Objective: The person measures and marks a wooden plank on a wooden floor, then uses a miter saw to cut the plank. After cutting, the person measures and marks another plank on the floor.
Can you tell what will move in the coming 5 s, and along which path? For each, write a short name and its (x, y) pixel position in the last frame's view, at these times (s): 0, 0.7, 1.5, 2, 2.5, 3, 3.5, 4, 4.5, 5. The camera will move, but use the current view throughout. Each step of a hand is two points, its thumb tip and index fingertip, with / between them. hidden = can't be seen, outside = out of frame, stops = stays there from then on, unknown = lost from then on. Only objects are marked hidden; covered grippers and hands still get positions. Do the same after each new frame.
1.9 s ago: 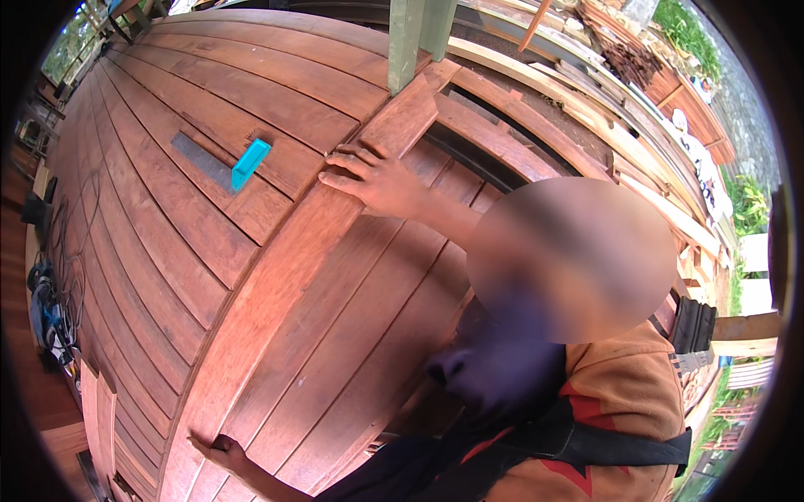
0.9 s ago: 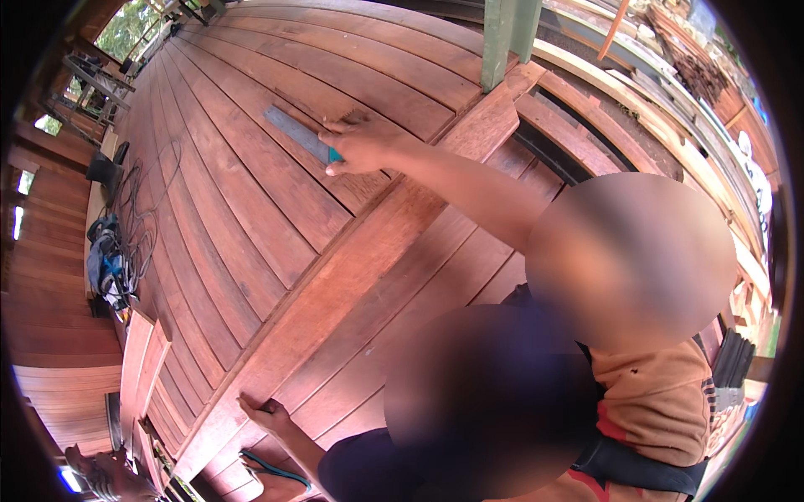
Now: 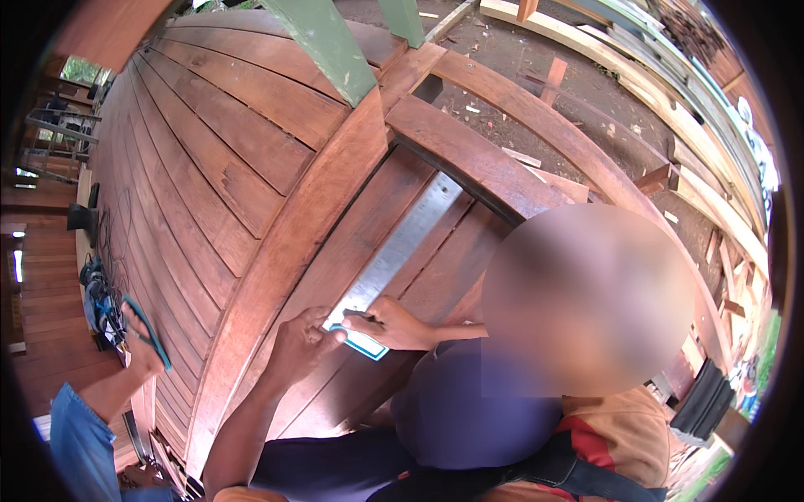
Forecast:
steel try square with teal handle: (389, 261) (362, 249) (338, 235) (341, 237) (341, 232) (339, 233) (337, 244) (337, 238) stops
long wooden plank with mitered ends: (269, 274) (269, 274) (269, 274) (269, 274) (269, 274) (269, 274) (269, 274) (288, 246) (289, 240) (285, 236)
left hand: (339, 335)/(328, 314) (327, 313)/(328, 312) (274, 285)/(270, 291) (273, 273)/(254, 274) (272, 268)/(256, 271) (271, 269)/(261, 276) stops
right hand: (345, 326)/(362, 329) (380, 209)/(373, 227) (373, 188)/(363, 189) (382, 168)/(376, 174) (380, 163)/(375, 179) (374, 167)/(373, 176) (375, 193)/(379, 186) (365, 191)/(318, 146) (362, 181)/(321, 145) (364, 184)/(332, 156)

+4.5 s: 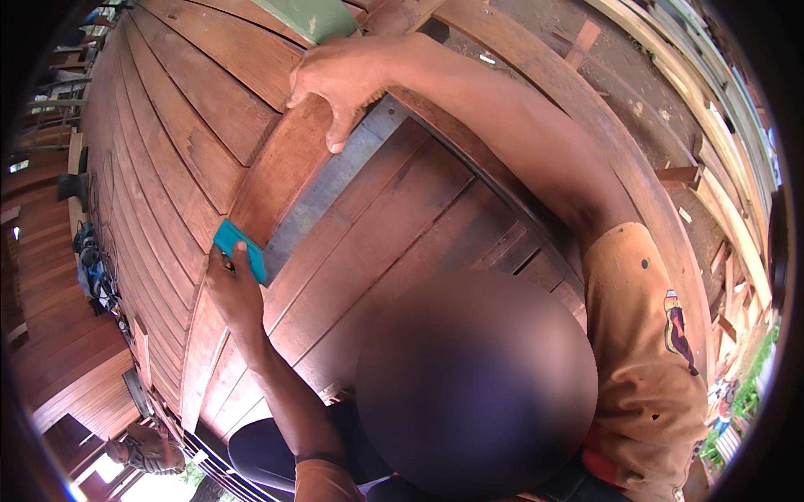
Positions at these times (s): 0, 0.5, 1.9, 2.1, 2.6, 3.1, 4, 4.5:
steel try square with teal handle: (310, 201) (316, 200) (297, 208) (299, 209) (311, 204) (312, 208) (307, 219) (245, 387)
long wooden plank with mitered ends: (251, 220) (249, 215) (252, 212) (247, 223) (251, 222) (253, 221) (265, 221) (220, 320)
left hand: (238, 240)/(232, 245) (241, 244)/(233, 244) (233, 241)/(227, 242) (233, 244)/(225, 242) (236, 244)/(230, 241) (239, 246)/(230, 245) (248, 243)/(240, 240) (197, 376)/(192, 355)
right hand: (339, 145)/(294, 100) (342, 148)/(307, 112) (338, 149)/(293, 110) (331, 151)/(286, 109) (339, 156)/(288, 104) (343, 154)/(294, 111) (348, 152)/(296, 109) (359, 42)/(363, 26)

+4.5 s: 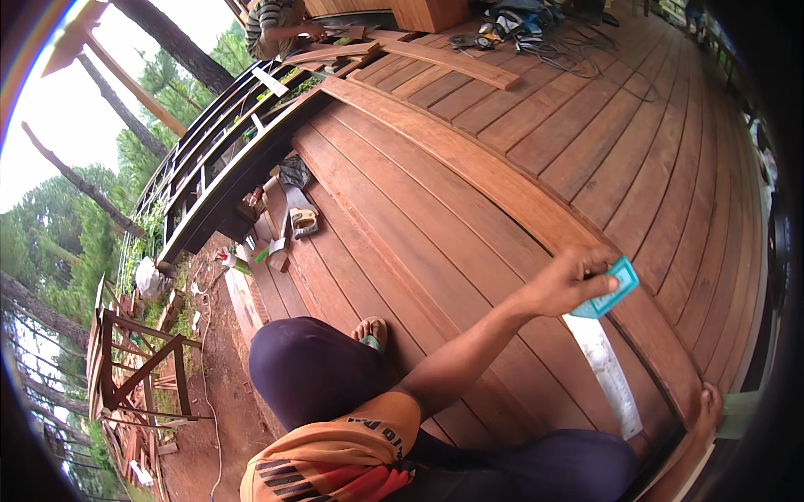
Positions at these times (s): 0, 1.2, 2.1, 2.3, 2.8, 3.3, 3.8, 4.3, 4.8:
steel try square with teal handle: (598, 349) (327, 136) (318, 125) (332, 111) (337, 102) (360, 101) (341, 83) (354, 91) (350, 93)
long wooden plank with mitered ends: (521, 198) (516, 205) (439, 158) (439, 158) (439, 158) (439, 158) (439, 158) (449, 143) (440, 117)
left hand: (621, 286)/(626, 273) (334, 131)/(341, 134) (327, 126)/(347, 136) (330, 122)/(347, 133) (336, 114)/(352, 128) (338, 122)/(358, 126) (311, 120)/(325, 123) (324, 112)/(329, 119) (350, 87)/(344, 96)
right hand: (706, 394)/(709, 388) (561, 276)/(605, 226) (621, 368)/(660, 345) (627, 373)/(660, 350) (640, 369)/(661, 348) (621, 348)/(659, 316) (328, 83)/(341, 88) (351, 90)/(358, 98) (351, 96)/(362, 98)

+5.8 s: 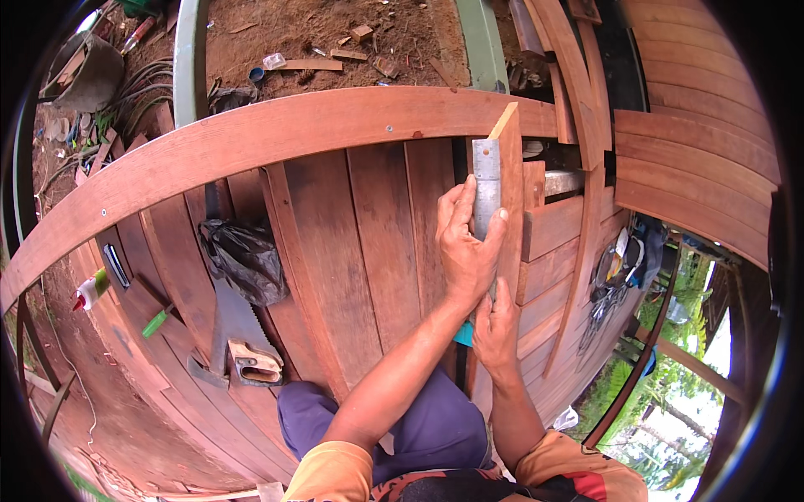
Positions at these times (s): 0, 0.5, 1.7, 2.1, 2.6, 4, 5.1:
steel try square with teal handle: (486, 211) (490, 209) (337, 67) (391, 23) (420, 32) (427, 30) (430, 27)
long wooden plank with mitered ends: (509, 257) (516, 256) (386, 270) (428, 277) (443, 281) (439, 287) (420, 304)
left hand: (501, 213)/(472, 176) (503, 212)/(471, 178) (388, 126)/(365, 101) (433, 112)/(415, 82) (444, 119)/(432, 83) (454, 123)/(433, 86) (446, 123)/(435, 85)
right hand: (482, 293)/(486, 279) (484, 294)/(490, 278) (444, 323)/(497, 275) (457, 313)/(510, 275) (460, 315)/(513, 276) (463, 315)/(509, 282) (461, 319)/(509, 286)

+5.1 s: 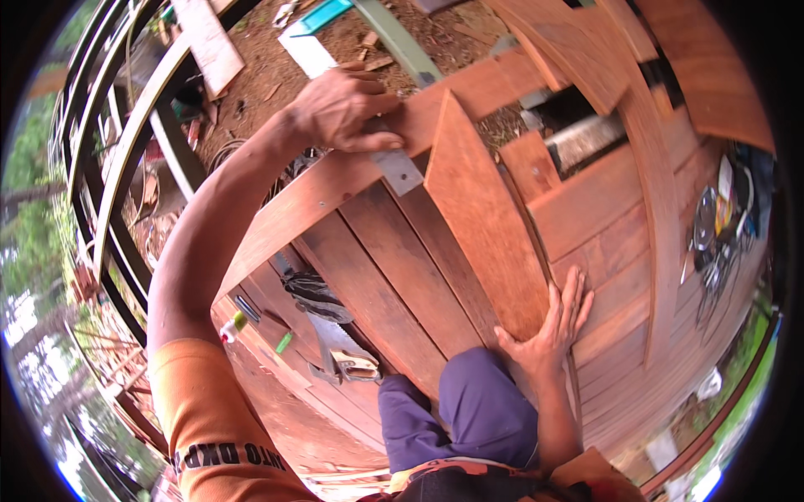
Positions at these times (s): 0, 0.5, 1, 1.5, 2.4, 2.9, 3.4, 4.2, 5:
steel try square with teal handle: (327, 73) (327, 73) (327, 74) (327, 73) (326, 73) (325, 73) (325, 72) (326, 72) (247, 104)
long wooden plank with mitered ends: (515, 289) (533, 277) (533, 282) (529, 283) (520, 290) (519, 288) (523, 287) (526, 288) (524, 295)
left hand: (399, 147)/(380, 109) (405, 148)/(384, 113) (404, 152)/(378, 116) (404, 153)/(378, 117) (402, 156)/(376, 121) (401, 154)/(379, 120) (401, 153)/(379, 120) (403, 151)/(377, 119) (331, 162)/(316, 136)
right hand: (498, 325)/(555, 282) (500, 323)/(559, 283) (499, 324)/(558, 284) (499, 325)/(558, 286) (498, 324)/(554, 289) (498, 324)/(554, 287) (498, 322)/(555, 288) (498, 322)/(557, 286) (497, 307)/(551, 269)

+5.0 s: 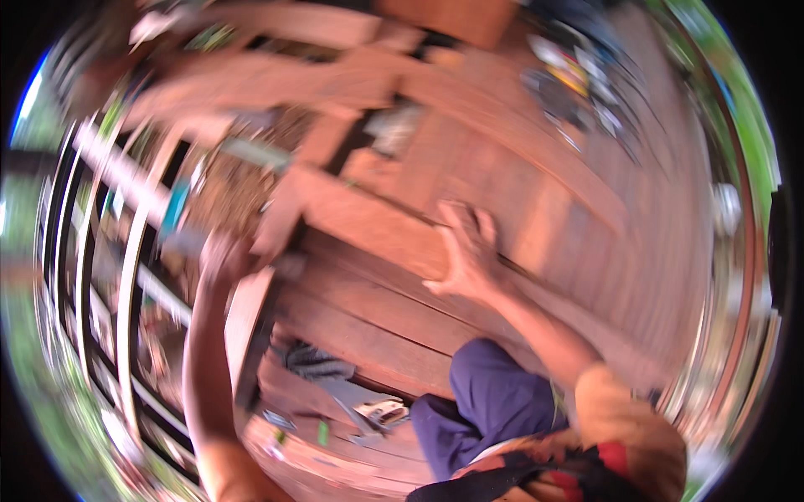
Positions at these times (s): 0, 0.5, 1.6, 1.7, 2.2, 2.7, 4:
steel try square with teal handle: (201, 241) hidden (595, 349) (620, 375) (613, 396) (634, 397) (632, 402)
long wooden plank with mitered ends: (496, 282) (523, 273) (565, 267) stops
left hand: (268, 257)/(251, 245) (342, 369)/(326, 371) (602, 349)/(587, 350) (631, 377)/(609, 375) (628, 380)/(618, 389) (653, 378)/(634, 391) (646, 374)/(640, 375)
right hand: (433, 284)/(443, 228) (412, 342)/(424, 268) (580, 387)/(600, 372) (582, 386)/(601, 372) (589, 402)/(596, 380) (596, 399)/(598, 387) (626, 415)/(622, 413)

